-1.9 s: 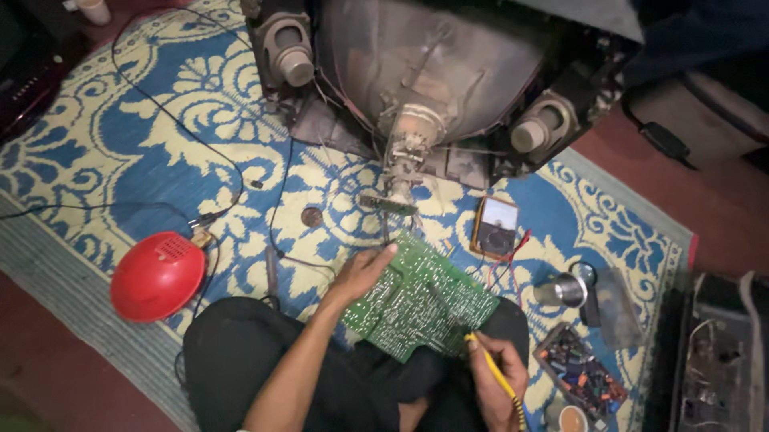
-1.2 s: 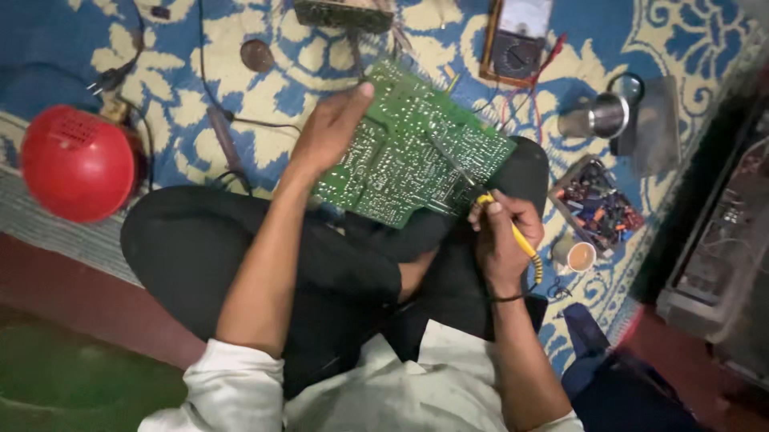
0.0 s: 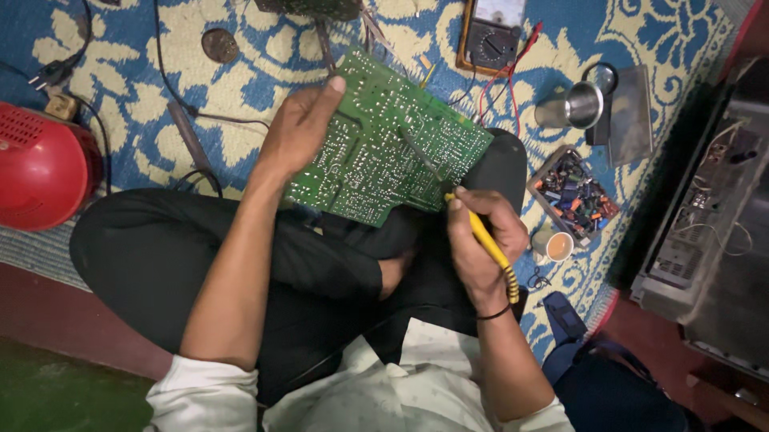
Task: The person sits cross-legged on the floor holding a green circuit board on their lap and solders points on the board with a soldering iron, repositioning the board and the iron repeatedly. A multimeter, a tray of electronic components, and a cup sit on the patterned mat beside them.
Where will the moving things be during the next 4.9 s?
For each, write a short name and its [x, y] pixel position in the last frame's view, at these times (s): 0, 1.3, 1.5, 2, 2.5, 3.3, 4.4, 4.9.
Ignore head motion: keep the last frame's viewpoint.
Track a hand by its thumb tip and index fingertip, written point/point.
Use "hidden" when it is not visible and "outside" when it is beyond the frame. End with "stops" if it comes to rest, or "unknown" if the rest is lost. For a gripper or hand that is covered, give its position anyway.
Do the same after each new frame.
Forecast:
green circuit board: [382, 142] [363, 119] [361, 116] [359, 117] [358, 117] [337, 127] [330, 124] [309, 129]
yellow soldering iron: [454, 200] [503, 111] [502, 107] [501, 93] [495, 65] [498, 162] [366, 193] [313, 195]
left hand: [337, 83]/[349, 112] [324, 63]/[309, 104] [324, 60]/[308, 103] [326, 63]/[311, 107] [324, 62]/[312, 104] [307, 69]/[293, 115] [288, 71]/[274, 120] [267, 75]/[257, 120]
right hand: [457, 200]/[461, 202] [524, 102]/[519, 99] [524, 97]/[517, 95] [523, 81]/[514, 84] [506, 46]/[498, 51] [514, 160]/[517, 171] [361, 194]/[366, 185] [297, 209]/[301, 177]

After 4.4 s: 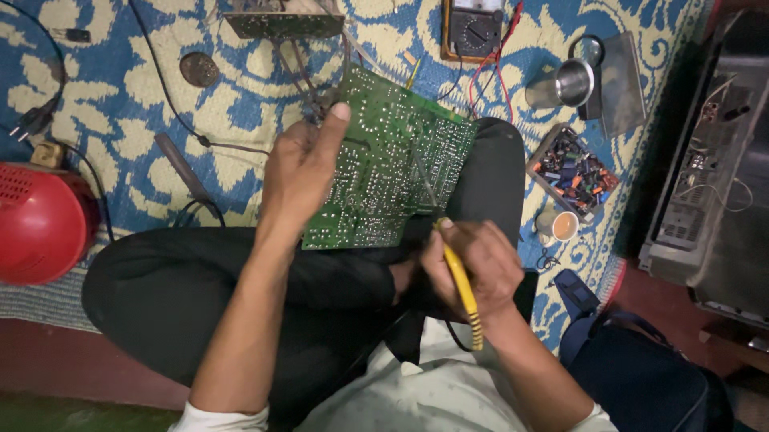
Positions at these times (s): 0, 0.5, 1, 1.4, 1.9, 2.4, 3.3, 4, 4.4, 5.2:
green circuit board: [387, 158] [367, 167] [362, 169] [367, 173] [374, 174] [374, 175] [379, 177] [384, 181] stops
yellow soldering iron: [443, 230] [389, 240] [358, 240] [385, 243] [389, 247] [390, 245] [396, 245] [407, 251] [418, 258] [416, 254]
left hand: [341, 112]/[326, 161] [322, 120]/[309, 164] [316, 125]/[302, 169] [320, 123]/[301, 172] [323, 123]/[302, 173] [322, 124]/[305, 176] [325, 127]/[309, 178] [331, 131]/[312, 178] [332, 131]/[318, 180] [334, 134]/[321, 180]
right hand: [436, 230]/[447, 224] [370, 255]/[377, 224] [339, 256]/[353, 237] [367, 253]/[377, 235] [371, 259]/[378, 246] [376, 262]/[379, 246] [382, 256]/[389, 251] [395, 268]/[399, 252] [401, 260]/[413, 262] [401, 254]/[412, 260]

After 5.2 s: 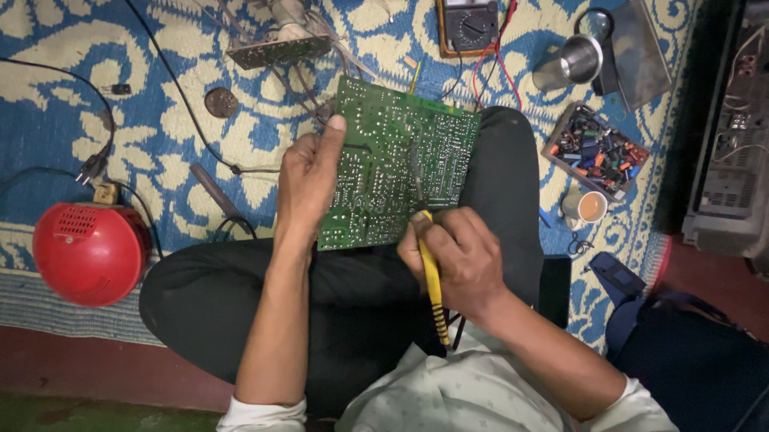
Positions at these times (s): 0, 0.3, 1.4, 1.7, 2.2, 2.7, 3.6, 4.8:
green circuit board: [395, 163] [395, 163] [395, 162] [408, 153] [380, 132] [342, 143] [345, 143] [352, 143]
yellow soldering iron: [424, 223] [424, 223] [437, 231] [498, 206] [442, 108] [156, 86] [170, 101] [173, 122]
left hand: [336, 122]/[331, 168] [337, 122]/[333, 169] [341, 116]/[335, 161] [354, 108]/[346, 136] [337, 83]/[343, 105] [305, 103]/[302, 101] [316, 125]/[314, 129] [325, 113]/[311, 102]
right hand: [410, 226]/[420, 229] [409, 225]/[420, 230] [424, 223]/[433, 217] [479, 196]/[485, 189] [459, 85]/[451, 88] [141, 92]/[158, 91] [157, 93]/[172, 99] [167, 123]/[174, 120]

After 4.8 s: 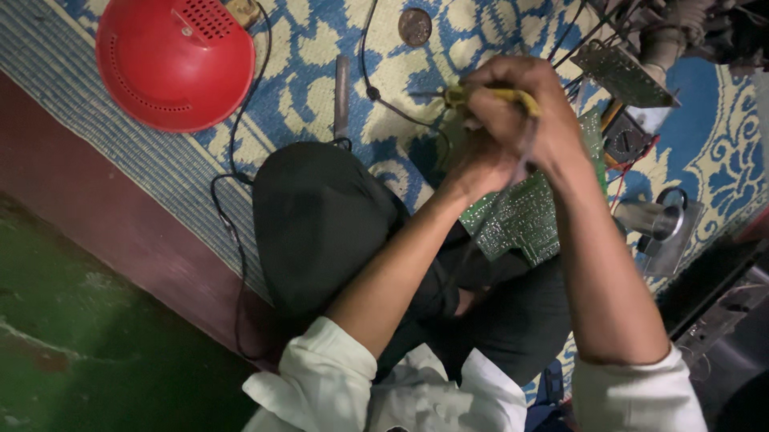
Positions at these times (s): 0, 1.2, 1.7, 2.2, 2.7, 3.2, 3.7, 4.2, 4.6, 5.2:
green circuit board: [526, 202] [576, 233] [600, 251] [610, 253] [615, 252] [617, 254] [612, 251] [606, 244] [616, 244] [616, 242]
yellow soldering iron: [469, 96] [653, 315] [658, 298] [654, 293] [657, 289] [657, 283] [662, 276] [666, 302] [678, 351] [665, 340]
left hand: [526, 162]/[519, 142] [582, 172]/[534, 189] [611, 192]/[587, 202] [620, 191]/[596, 211] [625, 194]/[600, 206] [629, 195]/[603, 207] [619, 192]/[599, 206] [610, 186]/[577, 206] [622, 189]/[574, 215] [623, 189]/[561, 213]
right hand: [469, 96]/[463, 92] [668, 326]/[662, 325] [664, 306]/[665, 300] [657, 299]/[661, 289] [664, 295]/[665, 285] [668, 288]/[663, 278] [677, 277]/[665, 270] [683, 307]/[671, 299] [668, 347]/[695, 351] [648, 327]/[683, 329]

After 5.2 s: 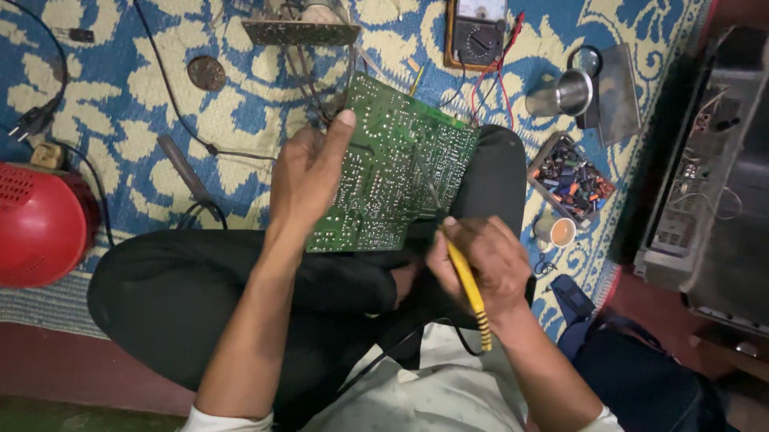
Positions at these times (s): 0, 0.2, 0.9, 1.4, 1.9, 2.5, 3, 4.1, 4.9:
green circuit board: [390, 164] [390, 166] [389, 171] [390, 174] [395, 176] [395, 177] stops
yellow soldering iron: [451, 238] [439, 239] [394, 242] [402, 247] [413, 246] [413, 246] [413, 245] [398, 251] [408, 249]
right hand: [440, 232]/[450, 221] [430, 235]/[439, 225] [371, 254]/[387, 234] [385, 253]/[397, 232] [392, 250]/[404, 243] [395, 247]/[406, 247] [395, 250]/[405, 243] [379, 259]/[393, 248] [388, 256]/[404, 246]

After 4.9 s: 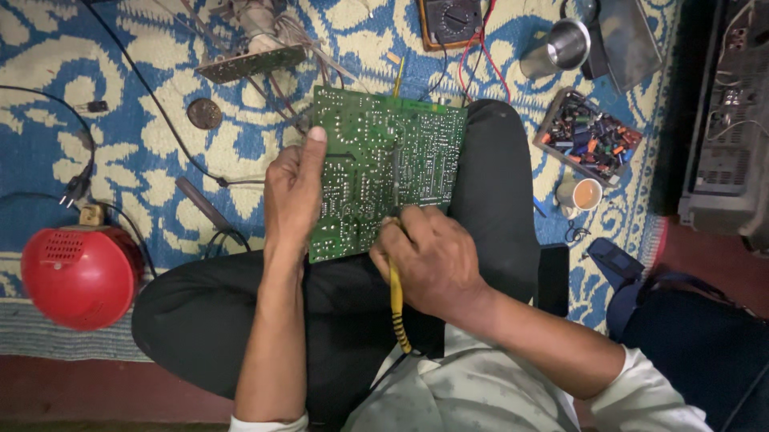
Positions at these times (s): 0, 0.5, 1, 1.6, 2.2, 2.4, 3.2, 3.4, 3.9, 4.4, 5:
green circuit board: [381, 170] [386, 173] [389, 176] [395, 175] [397, 175] [396, 175] [398, 176] [397, 175] [396, 175] [399, 172] [403, 165]
yellow soldering iron: [393, 234] [402, 239] [412, 237] [453, 237] [446, 232] [441, 232] [429, 231] [423, 234] [406, 235] [540, 184] [584, 186]
left hand: [315, 133]/[319, 178] [316, 137]/[324, 177] [317, 137]/[327, 176] [323, 138]/[340, 166] [325, 136]/[346, 159] [325, 136]/[344, 162] [325, 136]/[344, 165] [326, 135]/[343, 165] [323, 138]/[340, 168] [327, 138]/[344, 165] [340, 130]/[348, 162]
right hand: [376, 244]/[387, 232] [385, 250]/[393, 237] [393, 248]/[405, 239] [439, 242]/[453, 237] [431, 231]/[444, 235] [427, 231]/[441, 234] [418, 230]/[430, 240] [408, 243]/[418, 236] [386, 255]/[398, 245] [552, 179]/[555, 191] [595, 166]/[596, 187]

